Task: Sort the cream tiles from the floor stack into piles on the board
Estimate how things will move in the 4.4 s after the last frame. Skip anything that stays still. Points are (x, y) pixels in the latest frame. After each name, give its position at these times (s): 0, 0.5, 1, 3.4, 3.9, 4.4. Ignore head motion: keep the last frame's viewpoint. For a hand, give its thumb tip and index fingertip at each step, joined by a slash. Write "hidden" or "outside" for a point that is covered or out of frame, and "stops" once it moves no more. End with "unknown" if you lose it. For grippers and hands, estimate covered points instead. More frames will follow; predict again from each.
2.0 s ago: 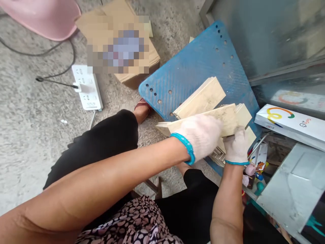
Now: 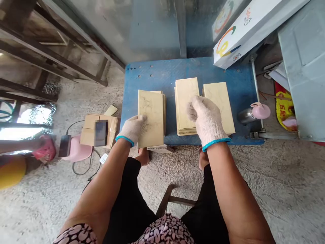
right hand: (192, 92)/(190, 106) (191, 90)/(189, 103) (183, 93)/(184, 102) (182, 101)/(185, 112) (181, 100)/(187, 113) (184, 99)/(186, 110)

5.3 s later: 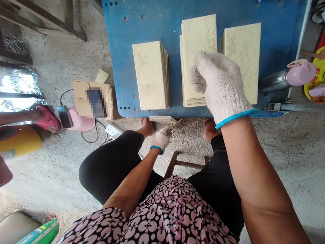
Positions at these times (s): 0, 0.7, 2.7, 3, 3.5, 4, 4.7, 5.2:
cream rectangular tile: hidden (182, 138) (149, 76) stops
cream rectangular tile: hidden hidden hidden hidden (164, 121) (162, 124) (146, 118) (125, 111)
right hand: (194, 51)/(203, 73) (210, 41)/(211, 62) (196, 39)/(200, 63) (197, 42)/(205, 68) (201, 41)/(209, 67) (196, 47)/(201, 68) (217, 27)/(219, 62) (211, 24)/(212, 55)

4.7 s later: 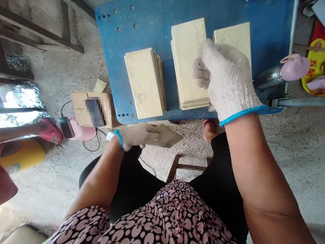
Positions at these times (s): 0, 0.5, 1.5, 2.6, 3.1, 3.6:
cream rectangular tile: (142, 124) (119, 120) (122, 79) (139, 82) stops
right hand: (200, 31)/(207, 65) (194, 28)/(201, 58) (189, 28)/(195, 56) (184, 36)/(192, 60) (182, 35)/(191, 64) (183, 38)/(191, 61)

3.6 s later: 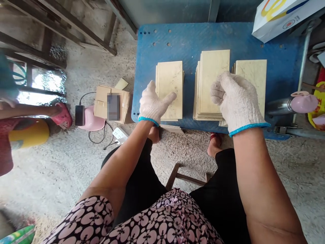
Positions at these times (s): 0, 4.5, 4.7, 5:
cream rectangular tile: hidden (171, 131) (172, 136) (176, 137)
left hand: (173, 96)/(158, 84) (161, 129)/(158, 127) (164, 134)/(162, 131) (178, 144)/(174, 138)
right hand: (222, 66)/(221, 82) (222, 75)/(222, 90) (222, 75)/(225, 90) (226, 74)/(225, 88)

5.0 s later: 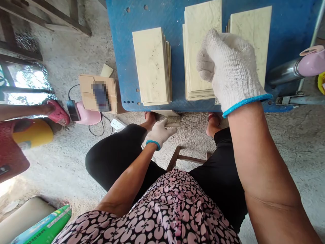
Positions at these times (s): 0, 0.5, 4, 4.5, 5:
cream rectangular tile: (170, 121) hidden (143, 66) stops
right hand: (210, 28)/(209, 49) (199, 31)/(202, 52) (145, 65)/(160, 57) (170, 121)/(175, 114) (171, 114)/(177, 109)

